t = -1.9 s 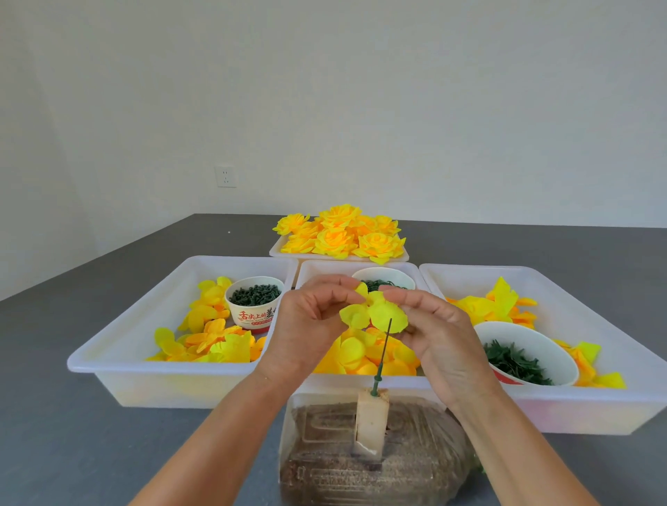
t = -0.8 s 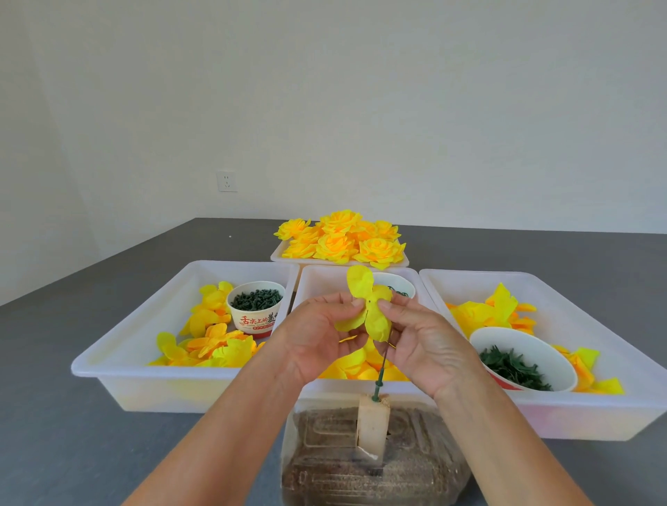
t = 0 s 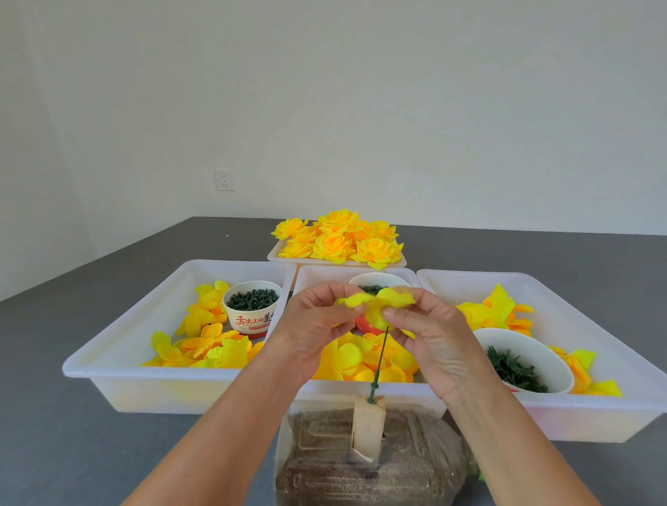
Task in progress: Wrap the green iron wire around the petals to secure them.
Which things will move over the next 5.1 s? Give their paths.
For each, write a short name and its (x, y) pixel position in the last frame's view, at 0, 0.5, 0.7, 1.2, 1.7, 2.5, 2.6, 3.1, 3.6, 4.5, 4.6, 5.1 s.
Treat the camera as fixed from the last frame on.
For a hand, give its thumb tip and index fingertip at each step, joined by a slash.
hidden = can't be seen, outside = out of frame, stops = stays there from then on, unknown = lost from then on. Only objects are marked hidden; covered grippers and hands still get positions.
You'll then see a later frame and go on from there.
yellow fabric petal layer: (376, 304) (372, 306) (374, 307) (371, 292) (374, 289) (376, 299) (377, 298) (380, 299) (377, 293) (385, 311) (386, 316) (387, 329)
left hand: (366, 307)/(367, 299) (351, 307)/(348, 276) (342, 290)/(345, 274) (350, 299)/(356, 278) (346, 295)/(357, 276) (370, 278)/(373, 287) (368, 280)/(373, 285) (377, 302)/(368, 306) (373, 290)/(380, 304) (370, 315)/(372, 301) (372, 317)/(373, 302) (369, 329)/(371, 320)
right hand: (385, 314)/(383, 292) (382, 321)/(389, 318) (385, 322)/(389, 321) (393, 315)/(385, 315) (383, 304)/(387, 297) (393, 304)/(386, 300) (391, 303)/(386, 301) (390, 296)/(396, 301) (387, 307)/(380, 290) (385, 320)/(390, 307) (386, 323)/(389, 307) (391, 330)/(389, 314)

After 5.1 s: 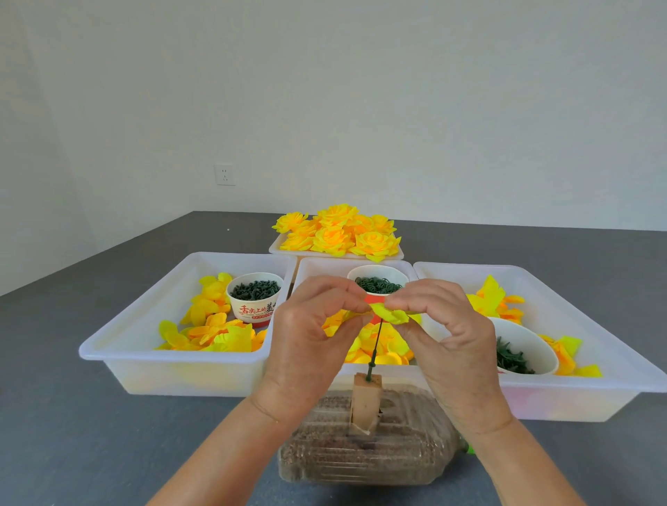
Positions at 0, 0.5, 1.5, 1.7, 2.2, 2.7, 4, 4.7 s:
yellow fabric petal layer: (384, 312) (385, 317) (379, 341) (379, 354) (378, 364) (377, 367) (374, 365) (373, 361)
left hand: (367, 313)/(369, 304) (362, 314)/(366, 312) (363, 332)/(374, 327) (365, 342)/(374, 341) (363, 341)/(369, 349) (356, 344)/(357, 359) (361, 364)/(355, 357) (357, 368)/(352, 348)
right hand: (387, 313)/(386, 298) (394, 307)/(388, 306) (395, 336)/(383, 333) (394, 350)/(380, 346) (401, 347)/(382, 355) (397, 348)/(384, 357) (388, 359)/(388, 336) (402, 360)/(388, 330)

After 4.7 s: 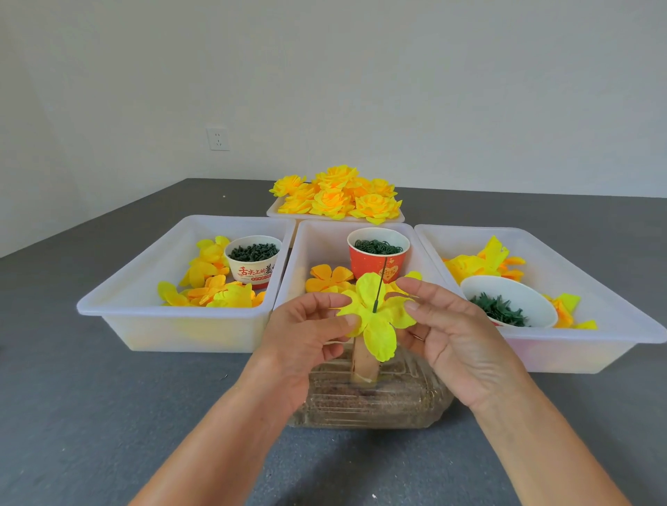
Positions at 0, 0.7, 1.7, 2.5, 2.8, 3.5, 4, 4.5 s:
yellow fabric petal layer: (375, 313) (377, 309) (375, 300) stops
left hand: (359, 319)/(353, 301) (352, 314)/(359, 288) (349, 304)/(346, 284) (377, 319)/(374, 322) (379, 322)/(376, 316) (381, 326)/(377, 317) (378, 326)/(374, 323) (381, 322)/(378, 308)
right hand: (404, 310)/(390, 283) (370, 351)/(369, 342) (372, 313)/(373, 294) (374, 312)/(370, 298) (373, 308)/(373, 300) (379, 299)/(376, 299) (383, 313)/(374, 294) (376, 321)/(367, 313)

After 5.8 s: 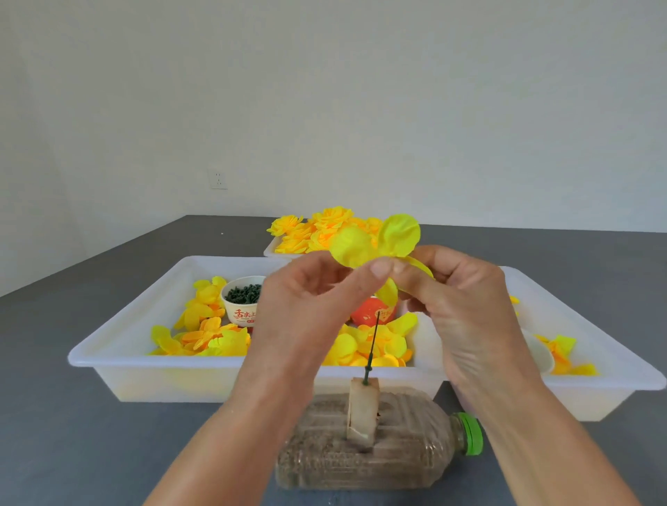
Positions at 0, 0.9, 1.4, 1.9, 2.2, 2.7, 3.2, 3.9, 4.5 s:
yellow fabric petal layer: (381, 255) (393, 268) (370, 274) (369, 277) (366, 282) (374, 301) (370, 279) (389, 259) (384, 259)
left hand: (393, 269)/(383, 265) (397, 277)/(393, 287) (349, 260)/(371, 257) (323, 257)/(351, 250) (324, 251)/(361, 256) (358, 288)/(360, 263) (368, 268)/(372, 270) (367, 234)/(365, 226) (363, 232)/(366, 224)
right hand: (384, 264)/(382, 268) (410, 270)/(405, 236) (412, 267)/(401, 248) (418, 272)/(407, 254) (414, 281)/(402, 259) (413, 277)/(392, 267) (382, 278)/(379, 273) (397, 250)/(395, 261) (395, 255)/(388, 245)

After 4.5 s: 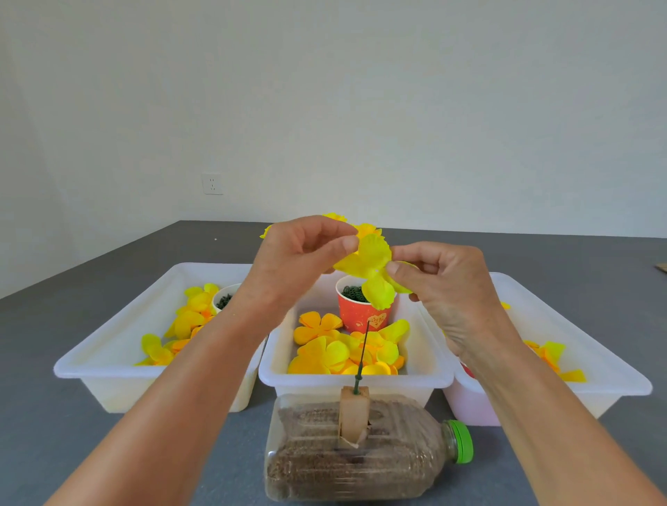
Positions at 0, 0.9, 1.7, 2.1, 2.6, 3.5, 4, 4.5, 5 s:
yellow fabric petal layer: (374, 268) (367, 299) (368, 311) (368, 315) (363, 324) (368, 338) (367, 325) (367, 318) (364, 329)
left hand: (353, 241)/(356, 233) (363, 312)/(369, 296) (358, 314)/(360, 302) (365, 322)/(366, 311) (365, 324)/(370, 310) (350, 328)/(356, 324) (356, 321)/(362, 307) (360, 323)/(366, 312) (364, 331)/(363, 319)
right hand: (384, 264)/(377, 254) (372, 307)/(369, 298) (366, 318)/(363, 309) (368, 322)/(365, 312) (368, 332)/(366, 323) (377, 331)/(369, 324) (364, 325)/(360, 324) (369, 327)/(360, 316) (364, 330)/(362, 326)

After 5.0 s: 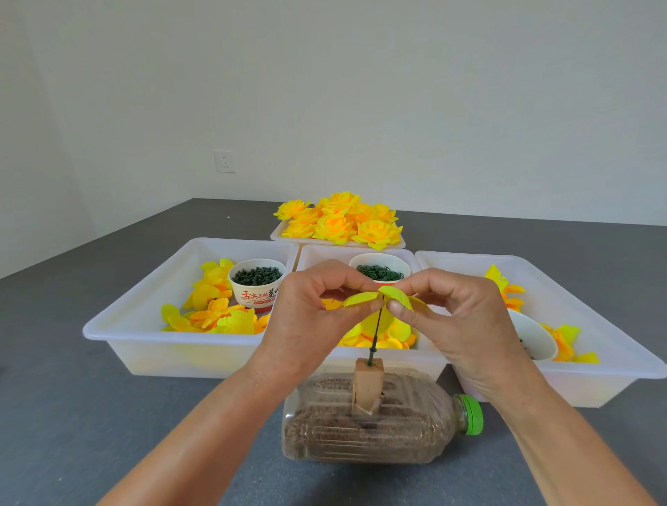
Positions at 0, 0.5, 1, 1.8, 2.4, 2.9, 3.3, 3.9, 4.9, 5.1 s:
yellow fabric petal layer: (382, 300) (381, 312) (383, 323) (377, 354) (375, 360) (373, 362) (375, 363) (375, 362) (384, 368) (384, 368)
left hand: (382, 302)/(382, 291) (358, 296)/(368, 296) (367, 311)/(373, 304) (365, 332)/(364, 340) (352, 349)/(363, 337) (380, 344)/(375, 348) (378, 352)/(376, 352) (381, 346)/(378, 347) (364, 292)/(343, 302) (363, 293)/(345, 303)
right hand: (383, 301)/(382, 296) (394, 298)/(391, 298) (393, 311)/(389, 308) (389, 334)/(383, 338) (386, 369)/(377, 349) (377, 356)/(378, 358) (394, 340)/(394, 343) (393, 270)/(391, 279) (379, 270)/(382, 270) (377, 272)/(381, 274)

